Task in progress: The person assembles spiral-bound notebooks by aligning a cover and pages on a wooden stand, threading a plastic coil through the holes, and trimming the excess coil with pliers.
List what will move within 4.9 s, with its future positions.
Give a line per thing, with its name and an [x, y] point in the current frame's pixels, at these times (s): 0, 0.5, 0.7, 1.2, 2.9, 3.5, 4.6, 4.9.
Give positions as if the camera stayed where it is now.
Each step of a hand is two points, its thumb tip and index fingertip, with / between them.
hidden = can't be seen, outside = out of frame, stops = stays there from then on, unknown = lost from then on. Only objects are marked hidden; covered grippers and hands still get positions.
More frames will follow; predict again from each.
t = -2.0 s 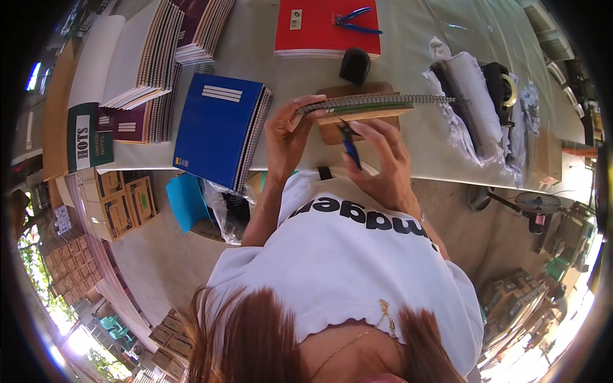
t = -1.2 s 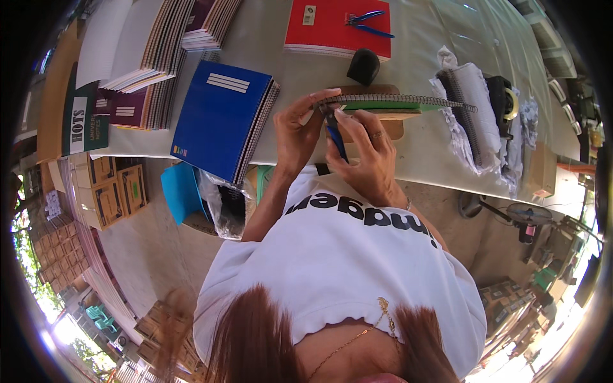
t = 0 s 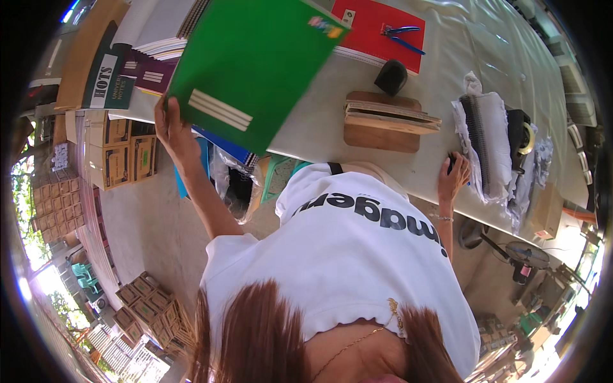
green spiral notebook: [251, 62] [242, 100] [249, 93] stops
blue-handled pliers: [399, 36] [399, 36] [399, 36] [399, 36] [399, 36] [396, 38] [460, 63] [459, 60]
black rubber pad: [391, 78] [391, 78] [391, 78] [391, 78] [442, 87] [453, 89] stops
left hand: [172, 102]/[170, 93] [188, 117]/[182, 114] [210, 91]/[201, 85] [368, 56]/[375, 44] [373, 57]/[378, 47] [377, 59]/[374, 49] [419, 64]/[408, 40] [421, 54]/[407, 37]
right hand: [447, 160]/[455, 152] [447, 159]/[455, 152] [445, 155]/[452, 149] [456, 119]/[458, 113] [435, 62]/[436, 54] [410, 49]/[411, 43] [454, 71]/[454, 70] [455, 71]/[455, 70]

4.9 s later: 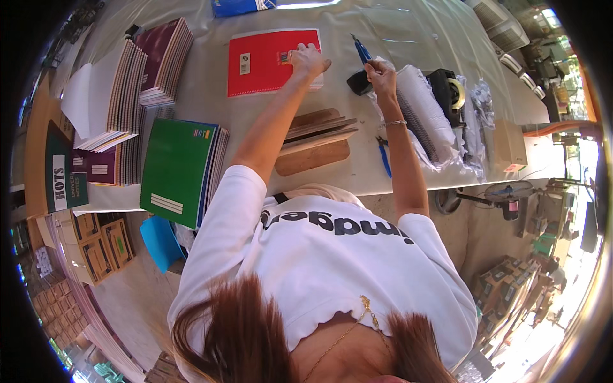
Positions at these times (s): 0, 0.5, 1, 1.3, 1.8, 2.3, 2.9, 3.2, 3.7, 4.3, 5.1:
blue-handled pliers: [362, 52] [357, 54] [303, 60] stops
red notebook: [273, 62] [275, 60] [234, 22] [254, 50] [380, 90] [383, 110] [381, 118] [388, 120] [402, 133] [414, 148] [304, 130]
left hand: [326, 61]/[309, 51] [316, 53]/[313, 46] [226, 15]/outside [223, 0]/outside [280, 104]/[302, 11] [337, 113]/[332, 94] [337, 126]/[340, 101] [346, 131]/[351, 108] [359, 132]/[380, 115] [366, 149]/[396, 139] [261, 154]/[242, 135]
right hand: [363, 63]/[363, 62] [355, 63]/[355, 61] [308, 38]/[311, 23] outside [418, 61]/[420, 48] [406, 113]/[409, 100] [400, 119]/[402, 105] [408, 119]/[403, 104] [412, 126]/[411, 110] [408, 135]/[403, 118] [348, 142]/[348, 112]

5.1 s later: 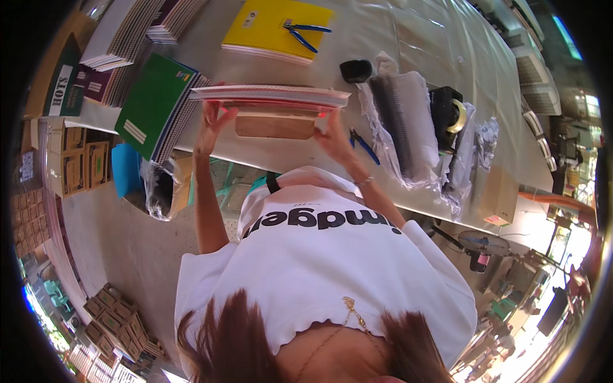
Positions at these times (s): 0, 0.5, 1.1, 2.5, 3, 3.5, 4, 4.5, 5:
red notebook: [273, 99] [253, 94] [255, 98] [249, 97] [247, 89] [249, 88] [246, 103] [245, 94] [250, 83]
black spiral coil: hidden hidden [456, 161] [479, 132] [367, 106] [362, 106] [363, 119] [369, 112] [359, 92]
left hand: [227, 111]/[218, 89] [215, 99]/[210, 80] [188, 79]/[191, 72] [336, 107]/[315, 88] [327, 96]/[312, 88] [327, 97]/[321, 85] [320, 117]/[316, 111] [321, 115]/[316, 105] [334, 92]/[325, 74]
right hand: [319, 125]/[326, 94] [446, 112]/[454, 104] [448, 170]/[457, 171] [488, 118]/[503, 116] [340, 100]/[339, 89] [339, 103]/[338, 91] [339, 124]/[330, 112] [340, 122]/[328, 112] [344, 91]/[338, 80]

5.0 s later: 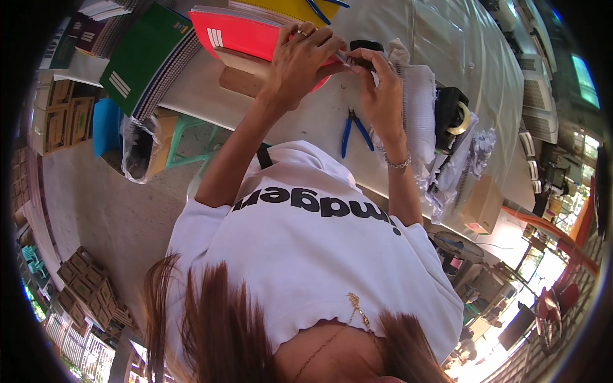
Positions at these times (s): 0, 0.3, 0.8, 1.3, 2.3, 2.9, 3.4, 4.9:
black spiral coil: [374, 73] [377, 72] [376, 71] [380, 78] [392, 86] [385, 83] [377, 87] [369, 88]
left hand: [346, 67]/[341, 47] [349, 69]/[342, 46] [347, 68]/[340, 48] [340, 66]/[340, 53] [332, 78]/[335, 54] [329, 73]/[336, 56] [328, 69]/[338, 50] [333, 79]/[339, 65]
right hand: [357, 68]/[354, 56] [365, 67]/[358, 52] [365, 68]/[357, 56] [365, 70]/[359, 57] [361, 80]/[354, 65] [364, 78]/[357, 63] [353, 78]/[356, 65] [385, 48]/[351, 32]

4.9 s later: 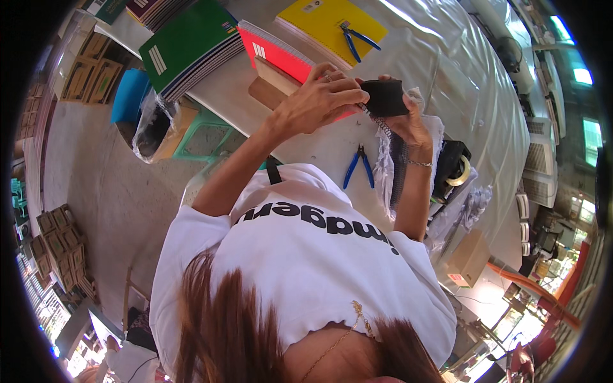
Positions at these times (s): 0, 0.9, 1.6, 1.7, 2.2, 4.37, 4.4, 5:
black rubber pad: [384, 98] [368, 96] [359, 88] [361, 85] [369, 91] [334, 53] [342, 42] [312, 60]
red notebook: [290, 65] [287, 64] [289, 67] [292, 72] [300, 72] [291, 79] stops
black spiral coil: [383, 127] [373, 124] [368, 117] [373, 115] [367, 102] [331, 106] [340, 111] [344, 105]
left hand: [353, 113]/[361, 101] [329, 99]/[329, 82] [329, 99]/[327, 79] [325, 92]/[320, 71] [328, 87]/[315, 63] [292, 76]/[287, 56] [291, 76]/[286, 56] [292, 69]/[290, 51]
right hand: [404, 94]/[378, 73] [363, 112]/[359, 89] [351, 92]/[355, 82] [356, 87]/[355, 84] [354, 72]/[377, 89] [346, 15]/[328, 19] [354, 8]/[331, 17] [306, 33]/[314, 52]

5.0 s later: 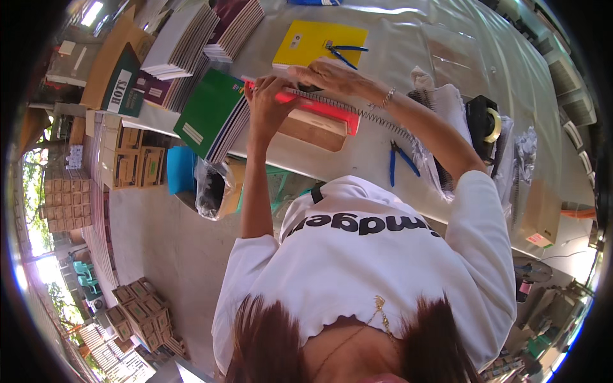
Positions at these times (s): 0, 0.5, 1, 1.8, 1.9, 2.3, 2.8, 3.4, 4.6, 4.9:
black rubber pad: [308, 86] [308, 81] [299, 86] [287, 86] [288, 82] [295, 67] [299, 80] [282, 79] [370, 78] [377, 97]
red notebook: [305, 105] [305, 103] [305, 106] [305, 107] [306, 104] [303, 105] [300, 102] [300, 102] [330, 107] [325, 112]
black spiral coil: [354, 111] [354, 108] [351, 108] [341, 105] [342, 105] [335, 103] [320, 103] [320, 103] [335, 96] [331, 105]
left hand: [302, 101]/[292, 87] [304, 102]/[284, 77] [297, 99]/[273, 69] [281, 95]/[261, 74] [279, 93]/[258, 72] [272, 88]/[256, 71] [268, 86]/[258, 72] [263, 84]/[256, 68] [286, 102]/[280, 89] [279, 111]/[278, 98]
right hand: [292, 68]/[310, 79] [285, 72]/[307, 81] [284, 75]/[302, 74] [273, 69]/[291, 77] [274, 67]/[298, 76] [273, 48]/[285, 65] [269, 56]/[292, 73] [260, 66]/[284, 73] [361, 74]/[364, 73] [400, 146]/[416, 134]

